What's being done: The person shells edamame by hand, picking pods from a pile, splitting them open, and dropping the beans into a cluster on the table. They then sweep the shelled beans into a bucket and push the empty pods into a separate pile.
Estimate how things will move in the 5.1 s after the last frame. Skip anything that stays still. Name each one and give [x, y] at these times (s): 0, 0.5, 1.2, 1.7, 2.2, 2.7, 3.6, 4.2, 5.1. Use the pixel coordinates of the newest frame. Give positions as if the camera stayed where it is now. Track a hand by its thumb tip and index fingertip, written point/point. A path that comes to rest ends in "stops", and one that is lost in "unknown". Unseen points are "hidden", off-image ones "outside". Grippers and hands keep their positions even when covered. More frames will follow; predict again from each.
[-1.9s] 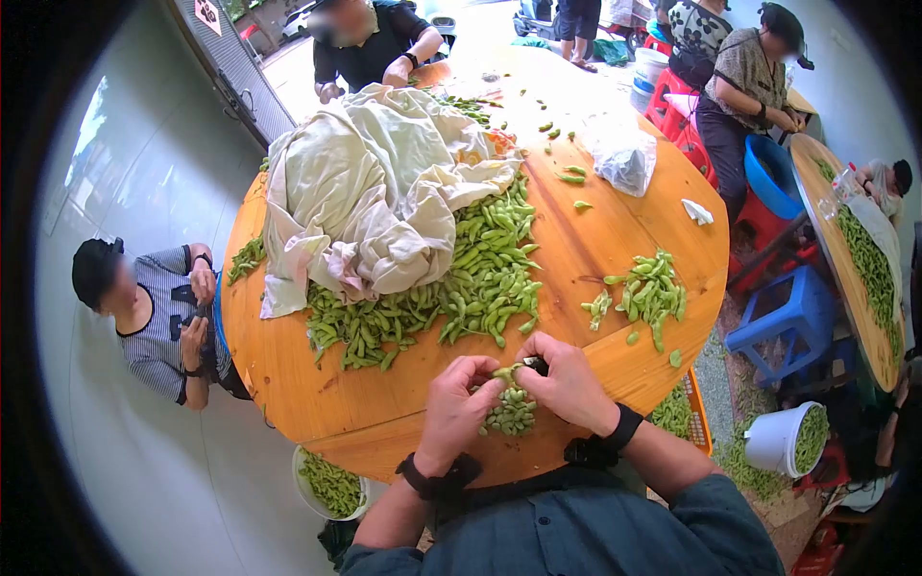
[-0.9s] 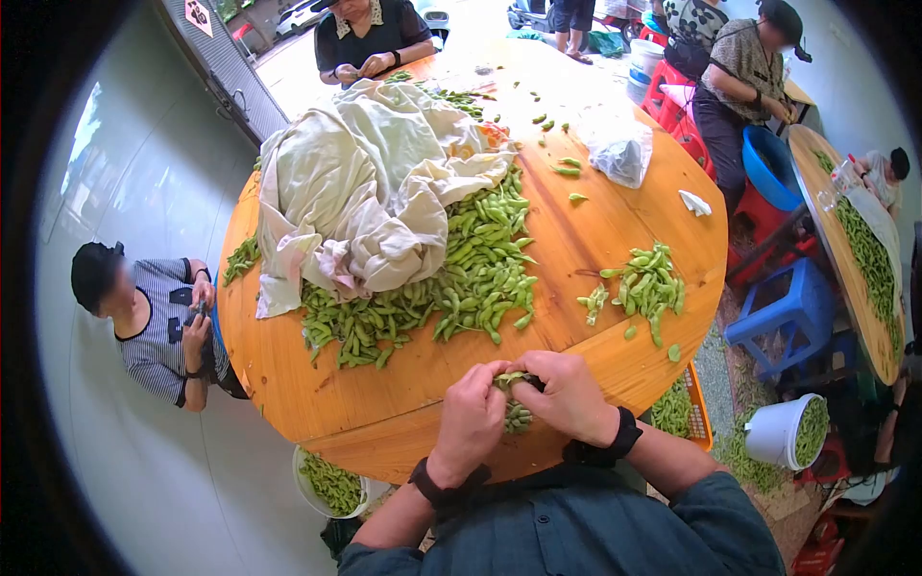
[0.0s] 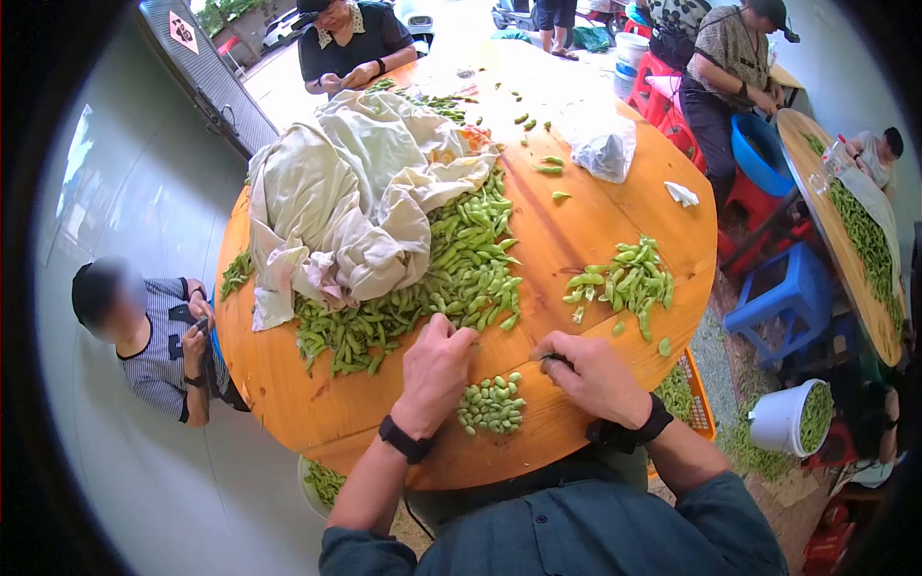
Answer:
small black shelling tool: [558, 360] [520, 375] hidden hidden [520, 381] [507, 380] [521, 369] [520, 383] hidden
green edamame pod: [452, 327] [497, 378] [503, 380] [502, 389] [500, 388] hidden hidden [494, 387] [555, 340]
left hand: [472, 349]/[470, 338] [490, 378]/[489, 378] [495, 385]/[489, 386] [488, 382]/[489, 386] [495, 382]/[489, 381] [481, 374]/[479, 386] [490, 387]/[484, 380] [490, 383]/[496, 396] [485, 379]/[485, 381]
right hand: [551, 359]/[545, 351] [513, 378]/[503, 363] [514, 383]/[515, 376] [515, 386]/[511, 381] [514, 385]/[507, 379] [492, 388]/[505, 380] [507, 379]/[511, 374] [513, 393]/[516, 383] [538, 360]/[542, 355]

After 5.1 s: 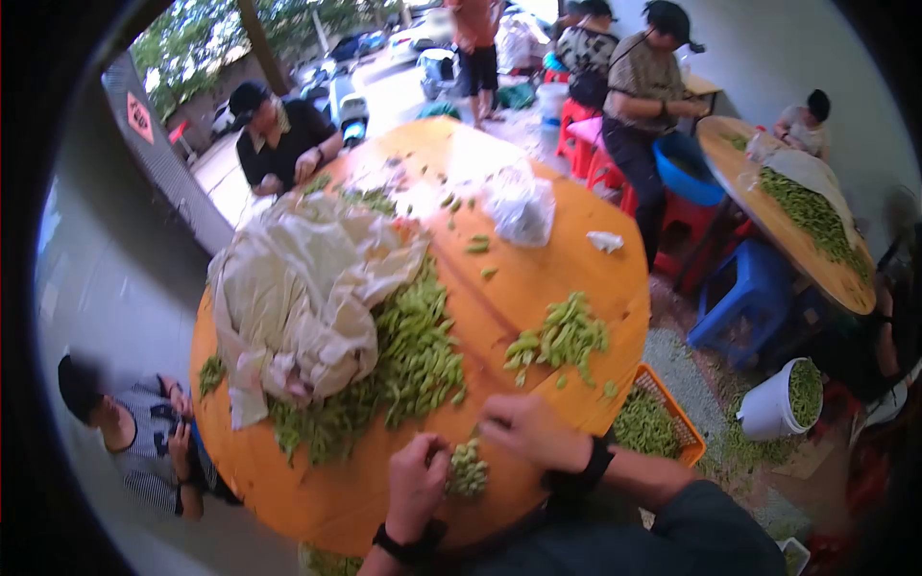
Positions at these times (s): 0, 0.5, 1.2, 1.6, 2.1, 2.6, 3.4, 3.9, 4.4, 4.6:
small black shelling tool: hidden hidden [490, 432] hidden hidden hidden [477, 444] [482, 448] [478, 449] [484, 438]
green edamame pod: [501, 404] [526, 376] stops
green edamame pod: hidden hidden [472, 436] [473, 439] [465, 451] [464, 456] [464, 449] [460, 455] [460, 455] [465, 445]
left hand: [443, 449]/[444, 451] [461, 411]/[455, 400] [468, 440]/[465, 437] [470, 443]/[465, 440] [458, 449]/[455, 449] [456, 451]/[452, 452] [461, 454]/[455, 450] [462, 456]/[453, 448] [451, 449]/[457, 447] [450, 448]/[447, 443]
right hand: [484, 426]/[488, 420] [550, 366]/[545, 353] [483, 436]/[476, 426] [481, 441]/[478, 431] [479, 449]/[475, 441] [476, 451]/[465, 444] [473, 449]/[466, 438] [472, 454]/[466, 443] [468, 453]/[465, 443] [475, 440]/[478, 436]

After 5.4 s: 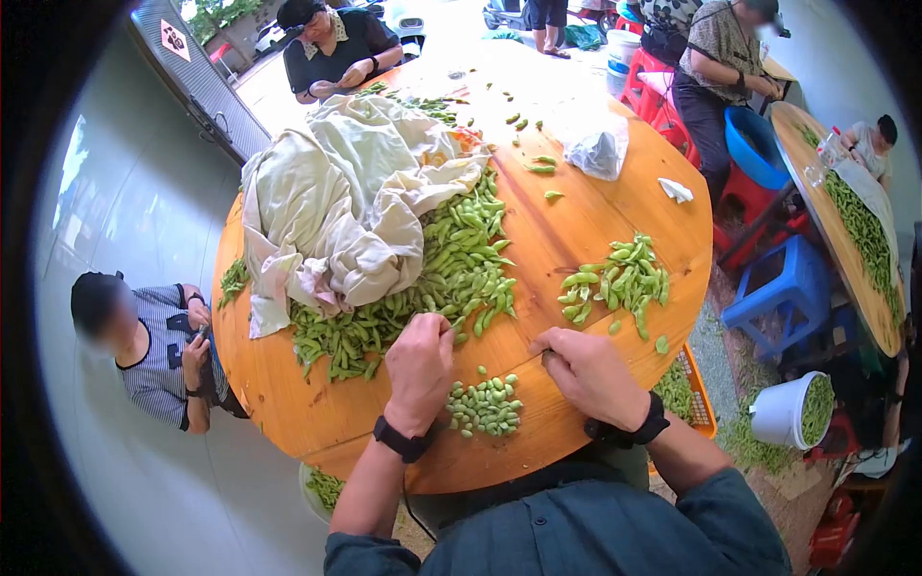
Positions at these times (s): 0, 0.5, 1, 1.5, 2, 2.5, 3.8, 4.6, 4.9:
green edamame pod: [455, 325] [499, 374] [486, 378] [493, 374] [507, 378] [504, 383] [504, 387] [491, 384] [490, 384]
left hand: [450, 333]/[444, 331] [493, 379]/[493, 371] [487, 376]/[482, 367] [489, 378]/[489, 375] [498, 391]/[496, 381] [504, 393]/[500, 393] [496, 391]/[490, 391] [485, 384]/[494, 396] [486, 388]/[501, 403]
right hand: [549, 357]/[543, 346] [517, 374]/[510, 361] [514, 388]/[512, 377] [522, 381]/[515, 362] [522, 387]/[513, 356] [518, 392]/[517, 377] [507, 393]/[504, 386] [504, 396]/[500, 383] [501, 400]/[506, 392]

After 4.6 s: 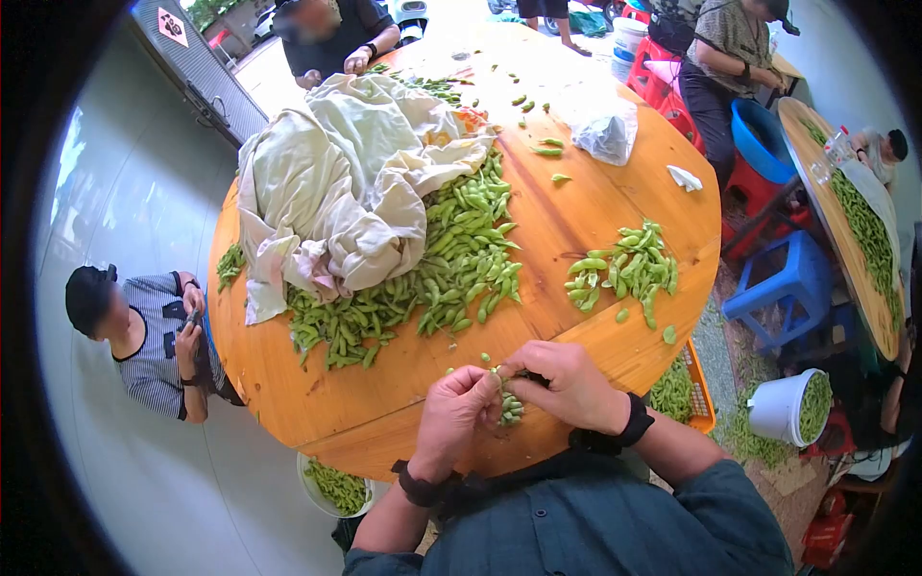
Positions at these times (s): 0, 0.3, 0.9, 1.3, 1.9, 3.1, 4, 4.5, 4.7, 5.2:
green edamame pod: [497, 373] [496, 373] [526, 347] [545, 330] [556, 320] stops
green edamame pod: hidden hidden hidden hidden [477, 336] [499, 369] [505, 377] [500, 377] [503, 384] [509, 379]
left hand: [490, 373]/[499, 386] [492, 377]/[507, 393] [466, 351]/[461, 340] [460, 341]/[454, 331] [473, 344]/[468, 334] [498, 374]/[490, 369] [500, 386]/[494, 374] [488, 374]/[499, 380] [494, 380]/[504, 385] [501, 378]/[509, 379]
right hand: [510, 386]/[507, 372] [507, 390]/[512, 381] [582, 313]/[583, 285] [561, 344]/[555, 334] [531, 362]/[522, 354] [515, 370]/[507, 359] [516, 379]/[512, 369] [517, 381]/[515, 373] [509, 391]/[504, 372] [516, 384]/[520, 375]

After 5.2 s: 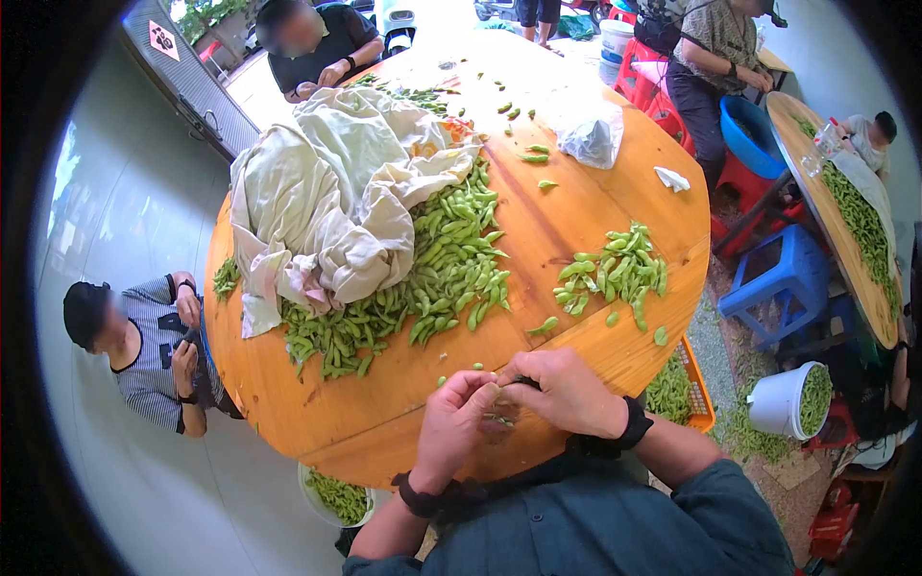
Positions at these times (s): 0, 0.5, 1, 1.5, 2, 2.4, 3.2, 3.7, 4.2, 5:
small black shelling tool: [526, 382] [532, 343] [539, 352] [547, 361] [555, 370] [544, 359] [528, 366] [517, 371] stops
green edamame pod: hidden hidden hidden hidden hidden [486, 341] [505, 371] [493, 382] [496, 394] [496, 382]
left hand: [491, 385]/[499, 386] [466, 374]/[469, 368] [488, 358]/[486, 348] [501, 379]/[499, 371] [483, 321]/[478, 311] [481, 345]/[477, 343] [497, 377]/[492, 374] [480, 377]/[486, 376] [488, 387]/[491, 388] [493, 389]/[486, 385]
right hand: [506, 390]/[509, 381] [521, 352]/[518, 351] [580, 293]/[585, 285] [524, 396]/[532, 378] [552, 373]/[543, 365] [538, 364]/[532, 347] [512, 369]/[512, 358] [507, 378]/[502, 370] [504, 386]/[498, 376] [510, 378]/[509, 371]

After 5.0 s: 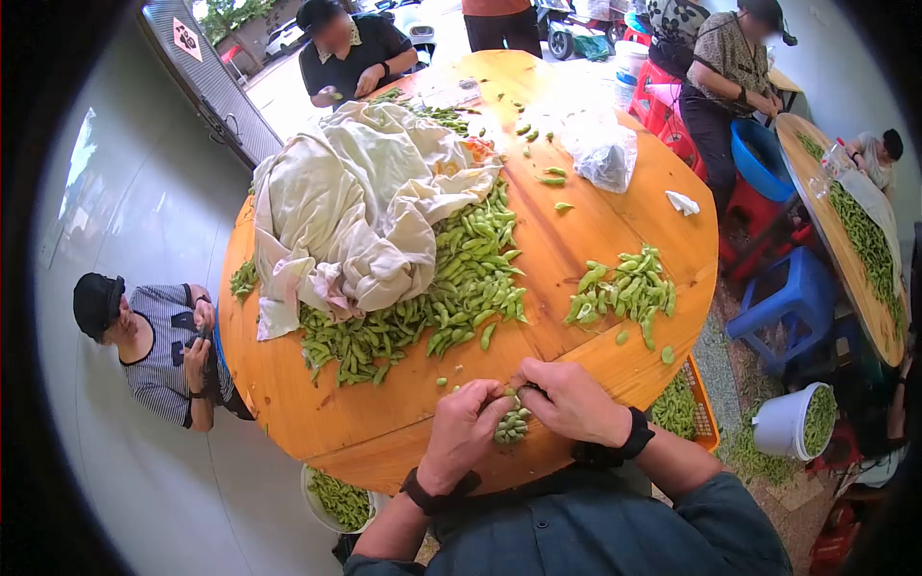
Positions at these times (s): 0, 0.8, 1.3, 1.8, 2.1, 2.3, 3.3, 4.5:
small black shelling tool: [532, 387] [546, 400] [555, 407] [532, 376] [531, 376] [532, 374] [581, 326] [541, 380]
green edamame pod: [510, 393] [510, 395] [506, 389] [506, 392] [506, 386] [506, 387] [563, 332] hidden
green edamame pod: [487, 337] [487, 337] [487, 337] [487, 337] [487, 337] [487, 337] [487, 337] [508, 374]
left hand: [507, 400]/[500, 396] [503, 388]/[512, 399] [493, 381]/[505, 391] [499, 389]/[508, 400] [503, 387]/[502, 387] [502, 391]/[499, 390] [489, 402]/[485, 395] [496, 374]/[503, 375]
right hand: [524, 389]/[523, 383] [519, 388]/[514, 387] [516, 381]/[511, 385] [511, 389]/[505, 386] [513, 386]/[511, 380] [513, 385]/[514, 382] [572, 330]/[573, 319] [531, 383]/[524, 375]

